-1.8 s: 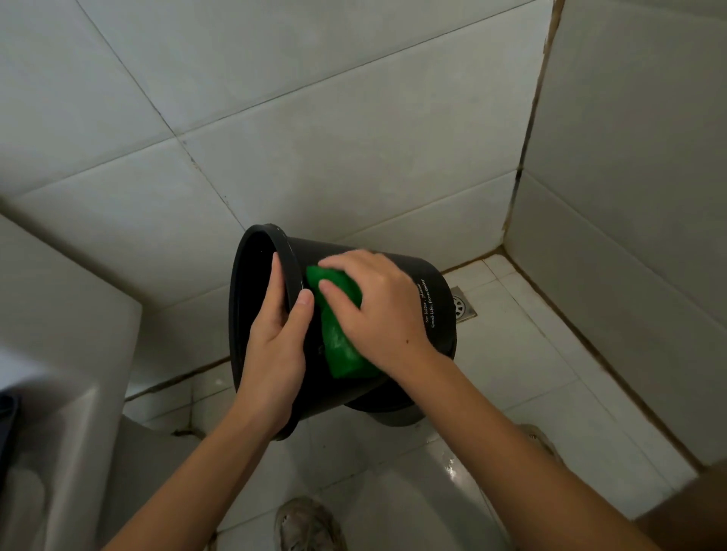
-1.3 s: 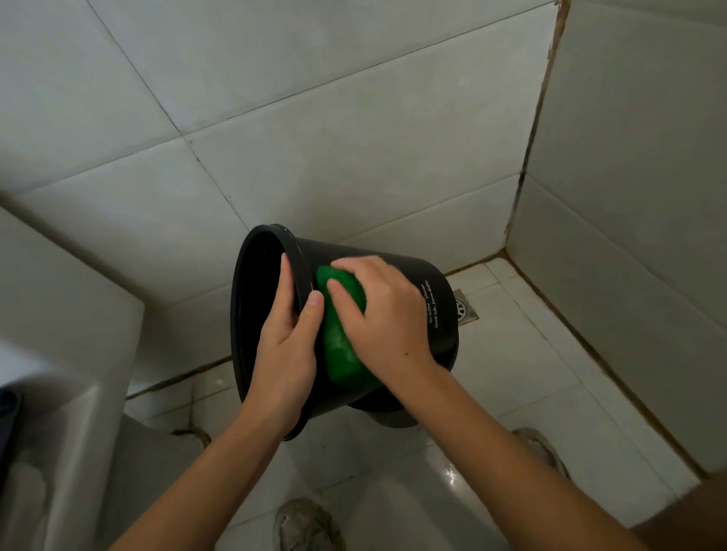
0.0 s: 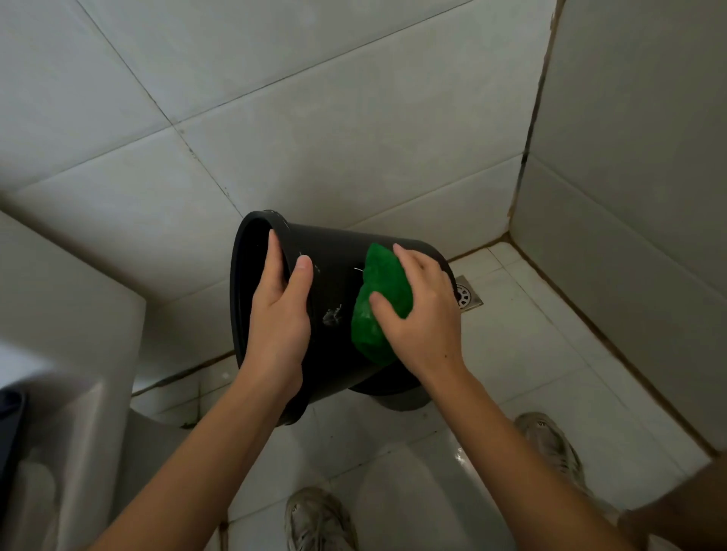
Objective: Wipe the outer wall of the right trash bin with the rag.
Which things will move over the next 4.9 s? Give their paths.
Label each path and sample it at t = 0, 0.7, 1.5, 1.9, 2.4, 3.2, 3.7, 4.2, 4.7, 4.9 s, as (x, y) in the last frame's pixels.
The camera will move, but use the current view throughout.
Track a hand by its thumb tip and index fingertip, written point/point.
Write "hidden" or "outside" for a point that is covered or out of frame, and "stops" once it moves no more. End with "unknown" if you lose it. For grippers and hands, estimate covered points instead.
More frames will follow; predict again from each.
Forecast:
black trash bin with deer logo: (335, 312) (336, 306) (337, 304) (343, 305) (344, 302) (351, 303) (355, 290) (363, 294) (366, 274) (351, 274)
green rag: (381, 302) (362, 297) (356, 292) (356, 269) (357, 262) (372, 281) (429, 324) (453, 289) (464, 274) (477, 275)
left hand: (305, 253)/(276, 216) (325, 280)/(329, 239) (322, 278)/(328, 239) (328, 288)/(333, 247) (339, 288)/(337, 246) (356, 311)/(352, 258) (352, 290)/(355, 256) (369, 323)/(377, 281) (321, 286)/(322, 250) (319, 288)/(317, 256)
right hand: (370, 289)/(390, 243) (353, 279)/(372, 246) (343, 265)/(347, 235) (338, 221)/(335, 197) (335, 209)/(329, 191) (360, 240)/(351, 215) (429, 300)/(433, 276) (450, 250)/(447, 240) (474, 233)/(474, 212) (492, 231)/(493, 211)

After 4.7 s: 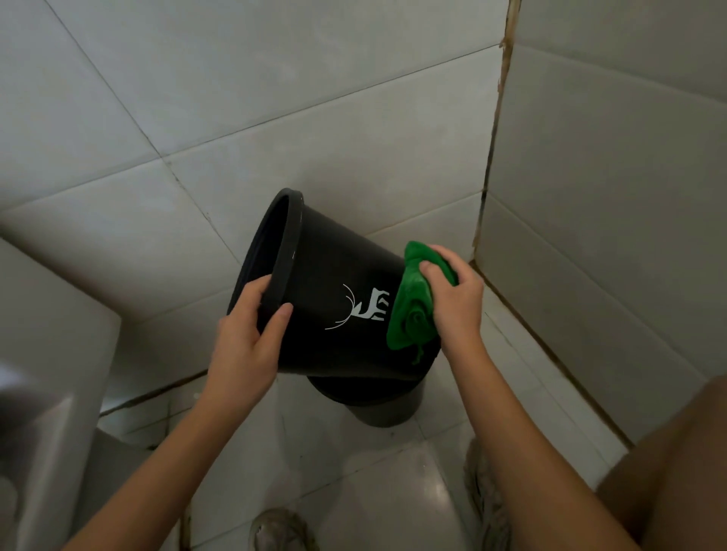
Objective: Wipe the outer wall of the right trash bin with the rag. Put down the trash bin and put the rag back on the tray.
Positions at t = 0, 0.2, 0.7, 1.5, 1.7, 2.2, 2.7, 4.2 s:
black trash bin with deer logo: (329, 295) (316, 295) (163, 270) (221, 352) (225, 372) (224, 380) stops
black trash bin with deer logo: (375, 394) (375, 394) (375, 394) (375, 394) (375, 394) (375, 394) (340, 341) (368, 306)
green rag: (416, 298) (426, 299) (380, 321) (336, 357) (339, 356) (361, 338) (416, 319) (448, 320)
left hand: (287, 305)/(289, 273) (285, 307)/(285, 279) (147, 319)/(147, 281) (208, 404)/(229, 380) (205, 447)/(227, 404) (259, 419)/(252, 384) (351, 398)/(354, 388) (410, 328)/(393, 333)
right hand: (424, 262)/(425, 245) (437, 261)/(439, 244) (386, 276)/(385, 262) (339, 322)/(334, 308) (343, 321)/(339, 307) (366, 304)/(363, 292) (424, 288)/(422, 277) (459, 288)/(463, 275)

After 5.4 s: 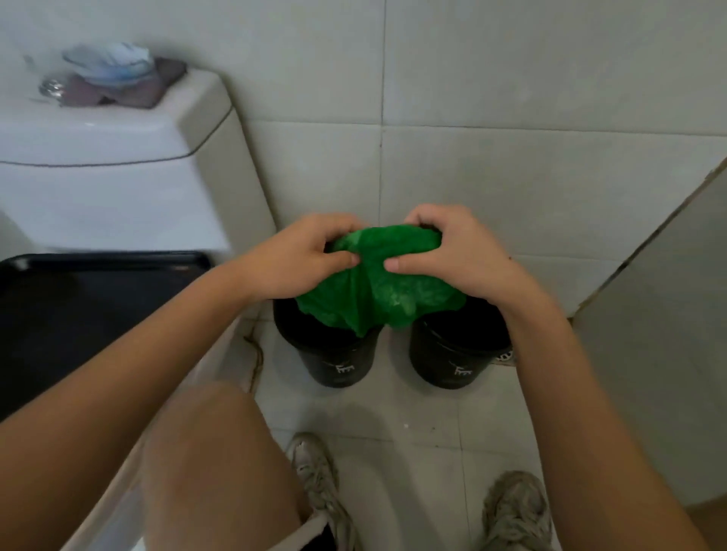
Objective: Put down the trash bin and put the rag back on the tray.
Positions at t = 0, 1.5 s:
green rag: (378, 276) (135, 290)
left hand: (361, 259)/(371, 256) (70, 290)/(96, 262)
right hand: (381, 264)/(401, 248) (200, 266)/(184, 252)

